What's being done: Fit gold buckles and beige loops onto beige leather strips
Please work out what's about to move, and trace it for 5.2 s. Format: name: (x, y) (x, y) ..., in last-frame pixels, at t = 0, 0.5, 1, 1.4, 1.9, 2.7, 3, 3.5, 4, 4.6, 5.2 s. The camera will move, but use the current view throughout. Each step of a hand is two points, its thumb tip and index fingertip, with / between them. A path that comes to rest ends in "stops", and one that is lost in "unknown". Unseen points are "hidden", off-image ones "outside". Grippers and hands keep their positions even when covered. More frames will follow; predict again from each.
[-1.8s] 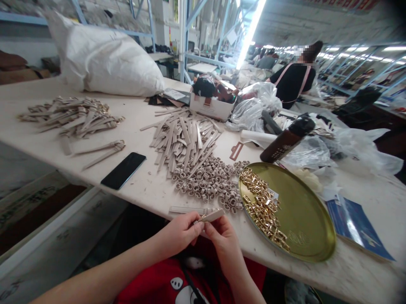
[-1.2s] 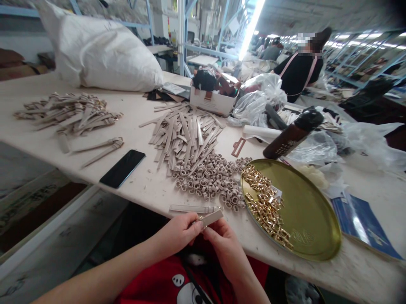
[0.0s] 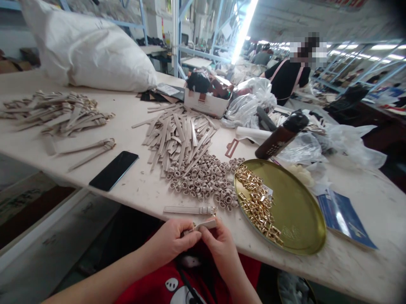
beige leather strip with gold buckle: (200, 226) (200, 214) (200, 213) (200, 222) (198, 223) (198, 222) (195, 226) (191, 221) (193, 229) (194, 244) (197, 236)
small beige loop: hidden hidden (226, 201) (205, 219) (205, 221) (202, 220) (198, 225) (200, 225) (203, 226) (199, 244) (201, 235)
left hand: (201, 232)/(189, 242) (202, 218)/(201, 225) (201, 215)/(199, 223) (202, 224)/(199, 235) (199, 224)/(192, 234) (198, 224)/(195, 234) (193, 230)/(198, 225) (198, 224)/(192, 219) (196, 236)/(195, 232) (200, 247)/(196, 246) (204, 239)/(196, 243)
right hand: (200, 227)/(204, 233) (229, 205)/(228, 204) (226, 199)/(225, 204) (209, 215)/(206, 216) (208, 217)/(204, 204) (205, 220)/(204, 219) (200, 226)/(201, 223) (201, 222)/(195, 226) (203, 225)/(207, 223) (201, 242)/(200, 244) (206, 232)/(203, 235)

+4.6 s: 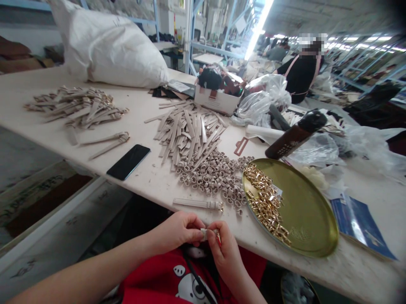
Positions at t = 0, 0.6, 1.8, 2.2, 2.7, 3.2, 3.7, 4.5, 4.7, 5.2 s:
beige leather strip with gold buckle: (202, 234) (205, 227) (209, 205) (206, 205) (117, 143) (114, 146) stops
beige leather strip with gold buckle: (198, 203) (198, 203) hidden (206, 199) (114, 137) (112, 143) stops
small beige loop: (207, 234) (209, 226) (216, 206) (212, 206) hidden hidden hidden hidden hidden hidden
beige leather strip: hidden hidden hidden hidden hidden (183, 143) (190, 155) (187, 198) (194, 203) (178, 227)
left hand: (209, 235)/(204, 235) (212, 229)/(204, 233) (209, 211)/(204, 207) (195, 199)/(195, 199) (120, 143)/(117, 137) (192, 153)/(191, 147) (197, 164)/(196, 164) (199, 215)/(197, 226) (195, 207)/(197, 206) (197, 213)/(202, 217)
right hand: (209, 232)/(208, 234) (214, 223)/(211, 226) (221, 206)/(217, 203) (217, 211)/(220, 199) (215, 210)/(215, 201) (189, 210)/(182, 207) (208, 198)/(204, 191) (215, 195)/(216, 206) (212, 197)/(212, 208) (226, 199)/(225, 199)

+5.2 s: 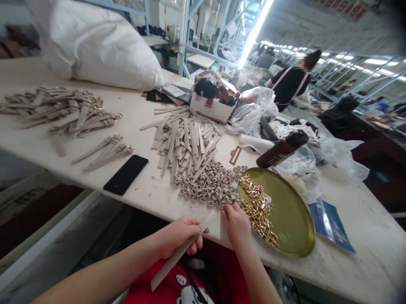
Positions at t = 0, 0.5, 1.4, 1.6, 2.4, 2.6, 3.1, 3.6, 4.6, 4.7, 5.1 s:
beige leather strip: (187, 246) (184, 274) (202, 223) (206, 221) (218, 231) (211, 222) (218, 217) (215, 210) (212, 223) (214, 224) (217, 228)
small beige loop: hidden hidden (215, 213) (221, 213) (216, 232) hidden hidden hidden hidden hidden hidden
gold buckle: hidden hidden hidden hidden hidden hidden (247, 203) (225, 214) (225, 217) (222, 219) (213, 227)
left hand: (205, 231)/(208, 234) (204, 260)/(206, 257) (204, 225)/(203, 232) (209, 222)/(206, 232) (221, 231)/(217, 228) (216, 222)/(211, 233) (221, 215)/(215, 226) (225, 216)/(220, 218) (216, 223)/(211, 231) (216, 226)/(212, 236) (220, 233)/(216, 237)
right hand: (226, 211)/(224, 211) (222, 219)/(223, 220) (219, 222)/(212, 216) (222, 214)/(219, 212) (218, 233)/(214, 233) (244, 213)/(242, 212) (247, 199)/(248, 200) (227, 215)/(226, 217) (230, 218)/(228, 214) (226, 220)/(223, 216) (222, 227)/(220, 231)

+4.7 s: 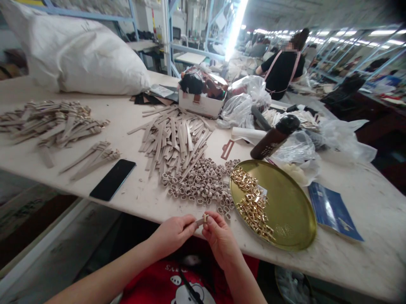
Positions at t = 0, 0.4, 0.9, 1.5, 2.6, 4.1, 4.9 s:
beige leather strip: (197, 224) (199, 228) (199, 239) (202, 241) (181, 216) (189, 226) (187, 236)
gold buckle: (206, 218) (196, 226) (195, 237) (196, 239) hidden hidden (191, 237)
small beige loop: hidden hidden hidden hidden (198, 202) (195, 222) (193, 237)
left hand: (198, 225)/(195, 236) (202, 232)/(199, 237) (201, 243)/(198, 248) (201, 248)/(197, 253) (185, 216)/(182, 224) (191, 225)/(189, 236) (189, 239)/(194, 227)
right hand: (209, 218)/(208, 214) (205, 226)/(204, 231) (206, 238)/(203, 244) (204, 245)/(206, 247) (199, 203)/(197, 207) (199, 220)/(199, 220) (197, 233)/(194, 233)

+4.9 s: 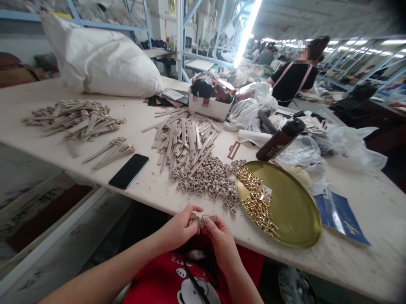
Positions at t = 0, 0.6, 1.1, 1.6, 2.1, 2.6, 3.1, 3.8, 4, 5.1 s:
beige leather strip: (197, 221) (199, 221) (197, 228) (198, 230) (203, 229) (201, 233) (199, 238) (200, 239) (201, 240) (199, 242)
gold buckle: (200, 222) (203, 221) (204, 228) (207, 226) (215, 222) (215, 233) hidden hidden hidden hidden
small beige loop: (202, 222) (207, 226) (204, 232) (205, 228) (210, 226) (208, 234) (204, 237) (204, 239) (204, 240) (202, 243)
left hand: (199, 224)/(203, 214) (203, 223)/(197, 219) (202, 231)/(195, 231) (204, 235)/(202, 236) (206, 234)/(206, 237) (209, 237)/(203, 242) (203, 240)/(199, 242) (206, 239)/(198, 250) (206, 242)/(198, 252) (200, 240)/(196, 252)
right hand: (206, 218)/(202, 219) (213, 220)/(209, 221) (204, 235)/(200, 228) (212, 223)/(211, 230) (220, 217)/(218, 225) (207, 233)/(211, 232) (208, 235)/(206, 235) (210, 239)/(207, 241) (209, 240)/(207, 242) (207, 240)/(203, 246)

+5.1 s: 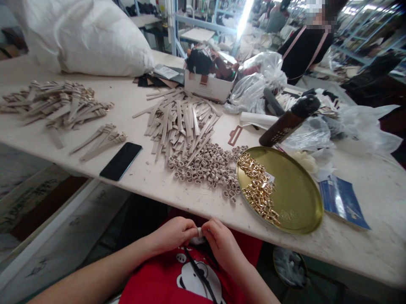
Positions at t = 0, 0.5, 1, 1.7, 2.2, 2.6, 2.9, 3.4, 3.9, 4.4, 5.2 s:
beige leather strip: (197, 232) (198, 230) (203, 215) (191, 195) stops
gold buckle: hidden hidden (215, 215) (213, 198) stops
small beige loop: (200, 232) (202, 229) (207, 215) (208, 197) stops
beige leather strip: hidden hidden hidden (197, 142) (191, 153) (202, 201) (196, 216) (184, 223) (189, 220) (198, 223) (189, 235)
small beige loop: hidden hidden hidden hidden hidden hidden hidden (225, 192) (221, 200) (216, 217) (215, 214)
left hand: (198, 231)/(194, 242) (202, 231)/(196, 240) (200, 215)/(196, 221) (187, 155)/(185, 159) (184, 170)/(179, 168) (183, 194)/(179, 196) (199, 193)/(201, 197) (203, 203)/(208, 205) (203, 206)/(204, 212) (198, 226)/(195, 235) (209, 226)/(213, 226)
right hand: (206, 231)/(201, 237) (204, 230)/(201, 227) (210, 216)/(208, 215) (213, 204)/(211, 199) (218, 208)/(216, 204) (227, 208)/(225, 210) (196, 238)/(194, 223) (225, 195)/(225, 195) (222, 202)/(220, 195) (216, 219)/(217, 215) (216, 213)/(215, 214)

